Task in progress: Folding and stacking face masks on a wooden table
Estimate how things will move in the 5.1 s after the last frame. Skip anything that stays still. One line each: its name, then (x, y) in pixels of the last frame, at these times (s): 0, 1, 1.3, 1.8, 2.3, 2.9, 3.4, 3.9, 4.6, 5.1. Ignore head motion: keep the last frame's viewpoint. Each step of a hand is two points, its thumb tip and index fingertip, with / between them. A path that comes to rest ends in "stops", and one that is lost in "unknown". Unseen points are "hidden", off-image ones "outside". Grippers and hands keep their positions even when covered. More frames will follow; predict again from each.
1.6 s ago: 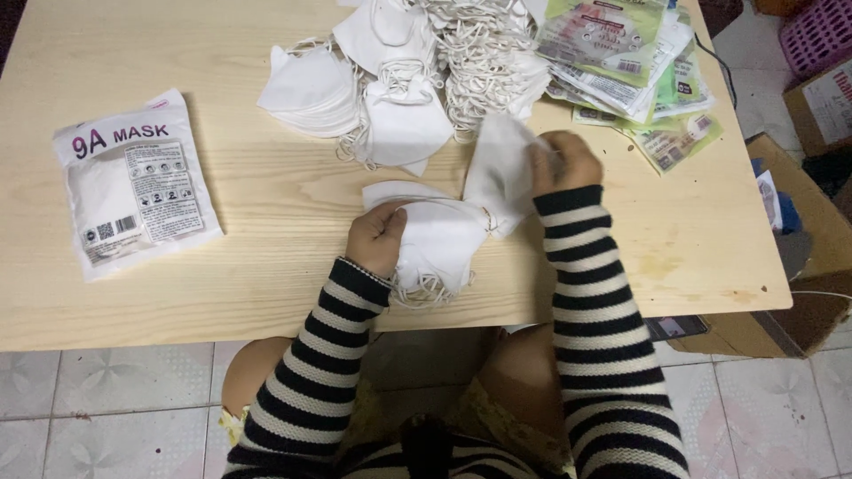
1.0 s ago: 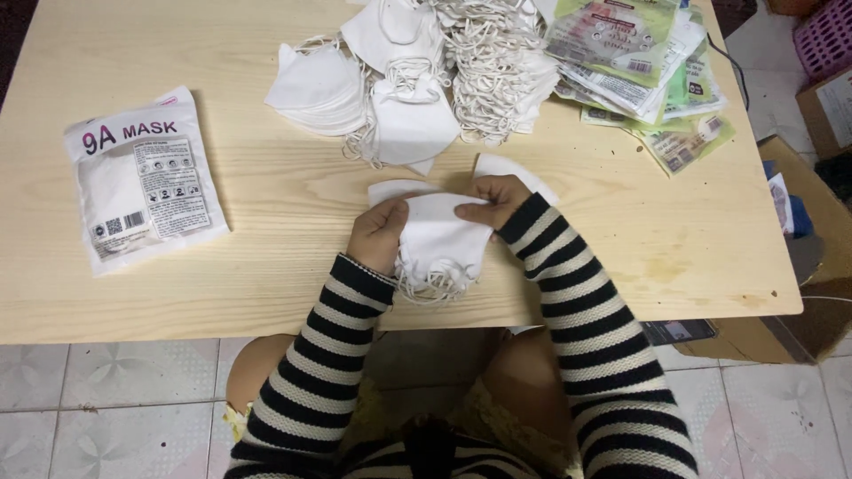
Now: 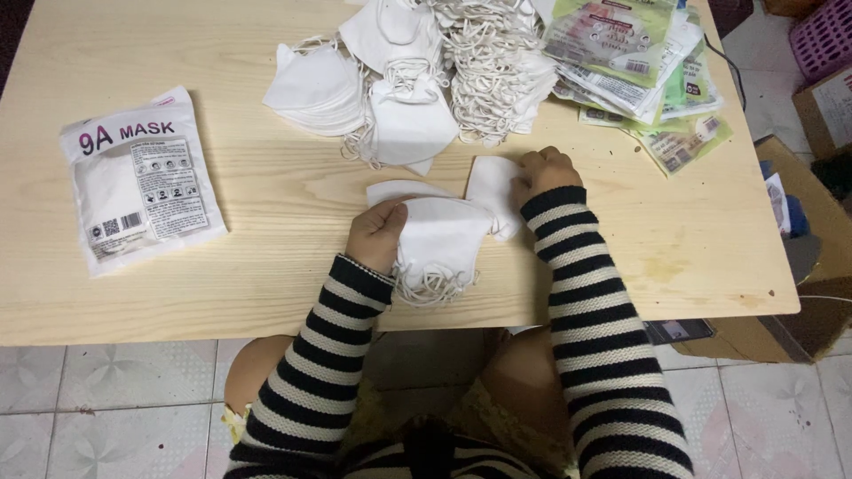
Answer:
white face mask: (495, 190) (495, 189) (495, 187) (451, 229) (440, 234) (444, 233) (446, 234) hidden hidden hidden
white face mask: hidden hidden hidden hidden (517, 176) (501, 189) (504, 172) (448, 236) (446, 227) hidden
white face mask: hidden hidden hidden hidden hidden hidden hidden (504, 167) (495, 177) (474, 209)
left hand: (402, 198)/(412, 193) (403, 203)/(412, 197) (402, 203)/(409, 197) (398, 201)/(408, 195) (405, 208)/(405, 193) (403, 210)/(417, 198) (410, 218)/(421, 208) (417, 209)/(419, 214) (413, 206)/(415, 194) (405, 200)/(415, 195)
right hand: (518, 184)/(524, 165) (516, 186)/(526, 167) (518, 182)/(526, 172) (466, 205)/(468, 177) (450, 214)/(452, 191) (517, 189)/(531, 169) (541, 146)/(542, 141) (459, 201)/(459, 196) (513, 184)/(527, 176) (492, 183)/(498, 170)

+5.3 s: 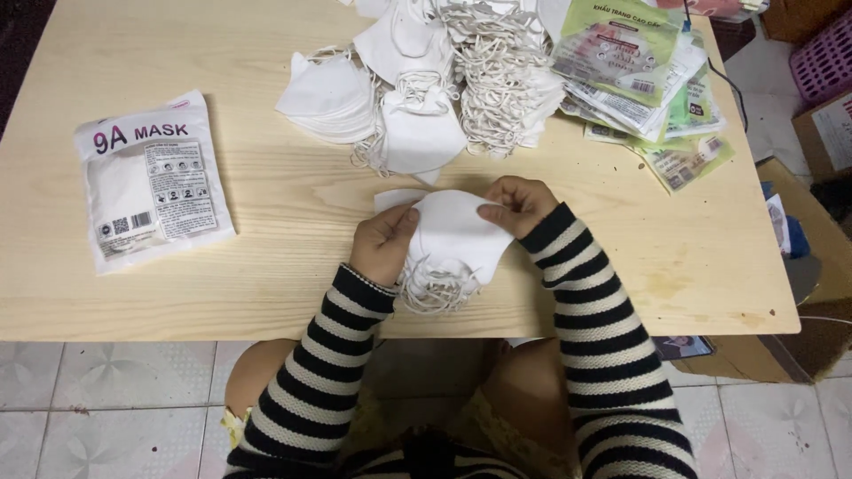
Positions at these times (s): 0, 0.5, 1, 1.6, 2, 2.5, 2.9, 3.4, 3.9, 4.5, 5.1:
stack of white face masks: (439, 275) (439, 275) (461, 239) (502, 161) (510, 154) stops
bunch of white face masks: hidden (406, 188) (380, 180) (440, 232) (441, 234) (425, 228) (431, 241) (445, 240) (436, 230) (437, 242) (437, 249)
white face mask: (458, 232) (406, 185) (380, 177) (441, 230) (441, 232) (425, 226) hidden hidden hidden hidden hidden
white face mask: hidden hidden hidden hidden (510, 177) (494, 211) (451, 238) (447, 236) hidden hidden hidden
white face mask: hidden hidden hidden hidden hidden hidden hidden hidden (506, 179) (445, 237) (441, 245)
left hand: (415, 208)/(425, 201) (360, 181)/(360, 166) (325, 177)/(329, 166) (401, 205)/(409, 200) (407, 207)/(414, 202) (399, 203)/(408, 197) (413, 208)/(423, 200) (411, 209)/(421, 201) (404, 206)/(407, 203) (407, 206)/(413, 200) (424, 211)/(427, 205)
right hand: (479, 211)/(483, 205) (451, 218)/(467, 177) (469, 237)/(481, 190) (520, 180)/(538, 151) (526, 176)/(537, 167) (509, 187)/(518, 176) (459, 213)/(466, 207) (509, 179)/(526, 149) (531, 175)/(536, 159) (450, 205)/(459, 196) (436, 213)/(442, 200)

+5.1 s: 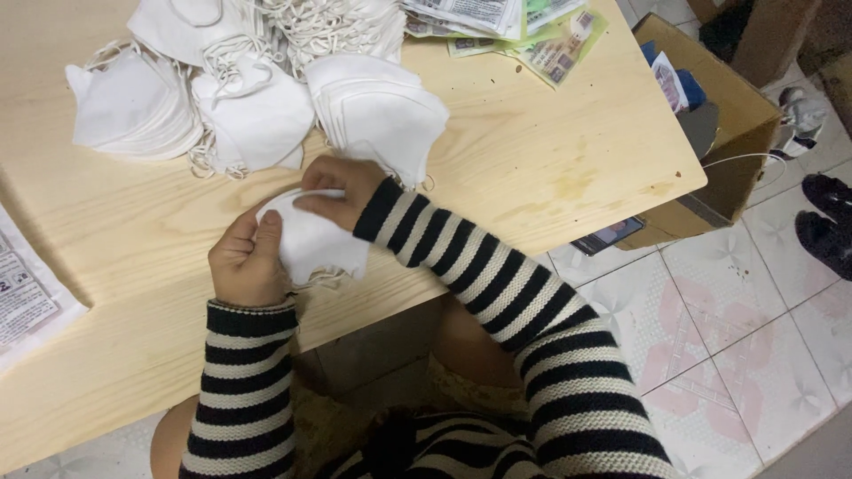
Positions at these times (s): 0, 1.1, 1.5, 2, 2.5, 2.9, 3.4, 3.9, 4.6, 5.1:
white face mask: hidden (384, 147) (350, 223) (333, 234) (329, 229) hidden hidden hidden hidden hidden
white face mask: hidden hidden hidden (395, 132) (392, 138) (369, 140) (323, 221) (316, 224) (315, 224) hidden
white face mask: hidden hidden hidden hidden hidden hidden hidden hidden (380, 147) (365, 158)
right hand: (296, 201)/(300, 183) (390, 132)/(394, 110) (336, 195)/(341, 193) (313, 207)/(323, 203) (405, 130)/(426, 70) (404, 96)/(410, 90) (342, 175)/(349, 172) (379, 130)/(385, 105) (395, 130)/(405, 125) (373, 100)/(390, 96)

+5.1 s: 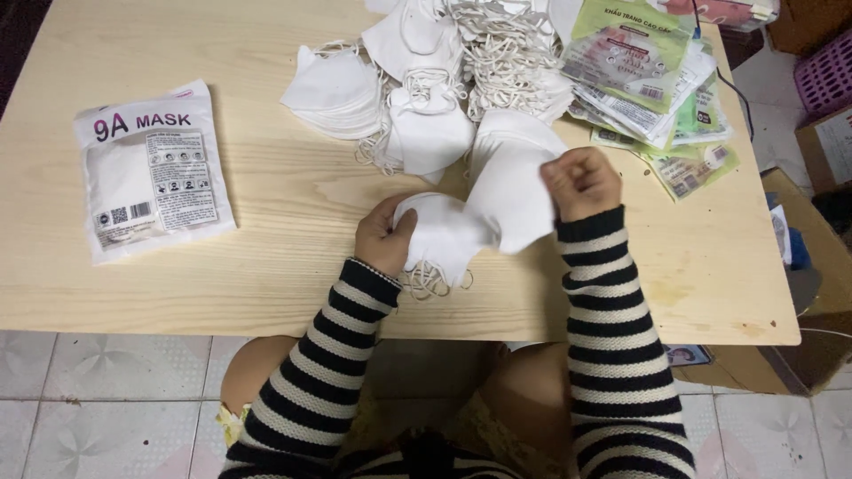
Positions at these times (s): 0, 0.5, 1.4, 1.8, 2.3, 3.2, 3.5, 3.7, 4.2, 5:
white face mask: (513, 197) (458, 239) (459, 237) (451, 240) (445, 240) hidden hidden hidden hidden hidden
white face mask: hidden hidden hidden hidden hidden (513, 179) (460, 239) (450, 244) (449, 238) hidden
white face mask: hidden hidden hidden hidden hidden hidden hidden hidden (508, 173) (477, 228)
left hand: (413, 208)/(415, 192) (416, 209)/(418, 192) (424, 210)/(423, 195) (425, 211)/(428, 197) (427, 222)/(418, 189) (416, 216)/(439, 206) (422, 203)/(432, 200) (434, 212)/(434, 205) (424, 207)/(425, 203) (417, 198)/(429, 193)
right hand: (543, 155)/(558, 157) (474, 203)/(479, 194) (483, 202)/(482, 194) (455, 213)/(459, 193) (439, 215)/(444, 192) (548, 157)/(554, 157) (468, 216)/(473, 205) (458, 220)/(464, 209) (522, 184)/(546, 158) (487, 201)/(495, 190)

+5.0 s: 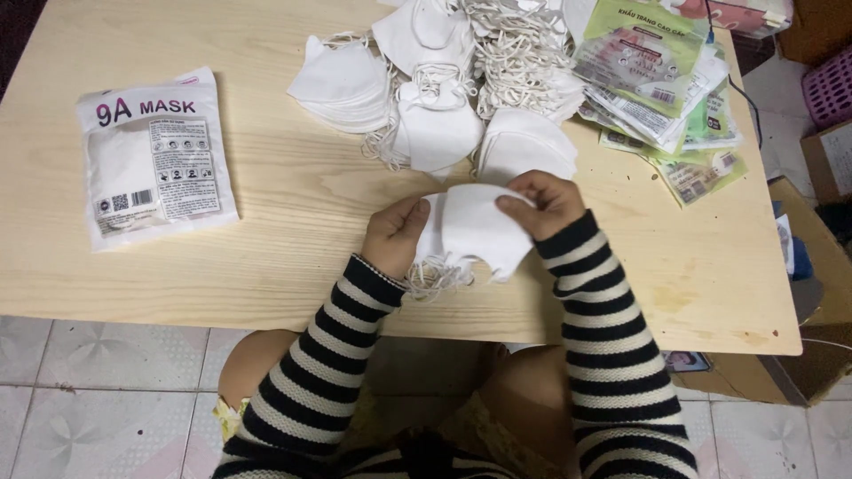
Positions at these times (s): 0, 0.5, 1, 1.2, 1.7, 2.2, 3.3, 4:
bunch of white face masks: (434, 245) (448, 242) (451, 241) (452, 241) (451, 242) (444, 243) (453, 244) (435, 245)
white face mask: (485, 229) (458, 229) (456, 232) (457, 232) (456, 233) hidden hidden hidden
white face mask: hidden hidden (508, 169) (509, 169) (511, 173) (510, 195) (461, 236) hidden
white face mask: hidden hidden hidden hidden hidden hidden (509, 171) (491, 224)
right hand: (496, 203)/(504, 192) (483, 195)/(485, 189) (526, 178)/(547, 146) (531, 173)/(547, 148) (545, 170)/(542, 169) (548, 162)/(560, 156) (525, 174)/(546, 152) (510, 192)/(522, 173)

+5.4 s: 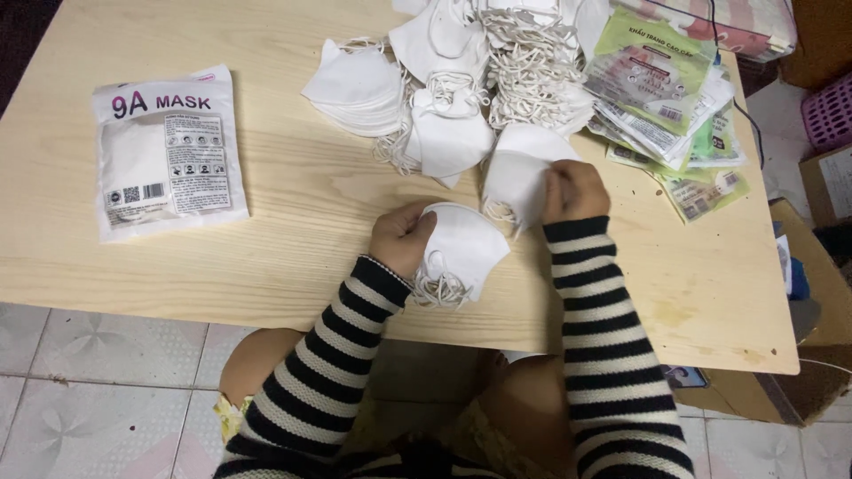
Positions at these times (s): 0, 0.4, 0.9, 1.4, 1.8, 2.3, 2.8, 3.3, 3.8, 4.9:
stack of white face masks: (532, 144) (532, 144) (532, 144) (532, 144) (532, 144) (532, 144) (532, 144) (532, 144) (532, 144) (512, 177)
bunch of white face masks: (459, 251) (437, 250) (456, 256) stops
white face mask: (516, 186) (490, 232) (466, 248) (467, 243) (466, 244) hidden hidden hidden hidden hidden
white face mask: hidden hidden (535, 160) (525, 163) (538, 159) (474, 241) (465, 249) stops
left hand: (437, 207)/(440, 199) (433, 204)/(437, 198) (436, 205)/(442, 198) (432, 218)/(435, 199) (428, 215)/(444, 208) (442, 208)/(441, 211) (429, 213)/(429, 215) (430, 212)/(433, 208) (436, 212)/(442, 205) (434, 212)/(442, 209)
right hand: (553, 171)/(555, 167) (513, 203)/(517, 194) (480, 217)/(486, 212) (537, 179)/(577, 135) (580, 154)/(584, 154) (496, 212)/(499, 204) (539, 174)/(559, 153) (545, 181)/(563, 160) (544, 179)/(557, 161) (538, 188)/(541, 185)

